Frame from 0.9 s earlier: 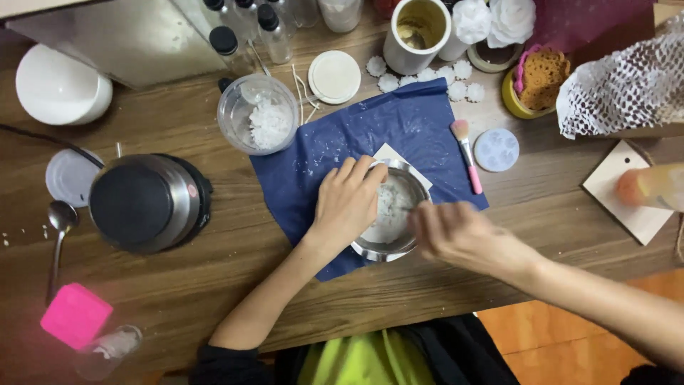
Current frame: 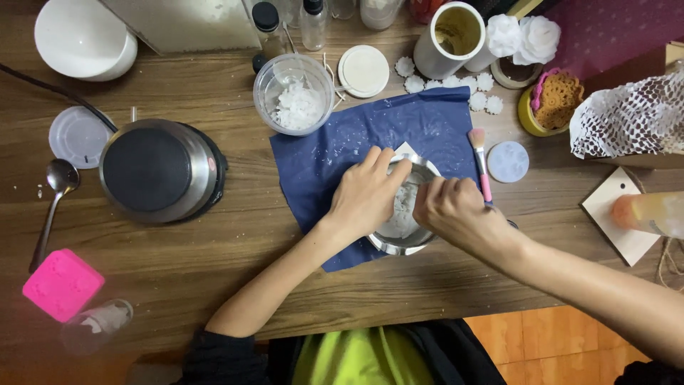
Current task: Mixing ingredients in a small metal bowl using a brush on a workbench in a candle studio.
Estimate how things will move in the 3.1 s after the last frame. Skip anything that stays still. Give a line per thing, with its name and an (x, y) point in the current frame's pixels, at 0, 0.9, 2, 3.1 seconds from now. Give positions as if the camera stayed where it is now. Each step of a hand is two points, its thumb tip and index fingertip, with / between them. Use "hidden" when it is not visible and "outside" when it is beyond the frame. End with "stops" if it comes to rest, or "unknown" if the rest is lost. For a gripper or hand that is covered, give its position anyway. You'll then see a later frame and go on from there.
thin metal stirring tool: (415, 186) (435, 192) (426, 180) hidden
left hand: (395, 182)/(401, 174) (393, 186)/(403, 176) (400, 187)/(411, 174) (387, 194)/(410, 172)
right hand: (442, 195)/(443, 203) (459, 189)/(470, 203) (450, 183)/(451, 185) (433, 181)/(431, 206)

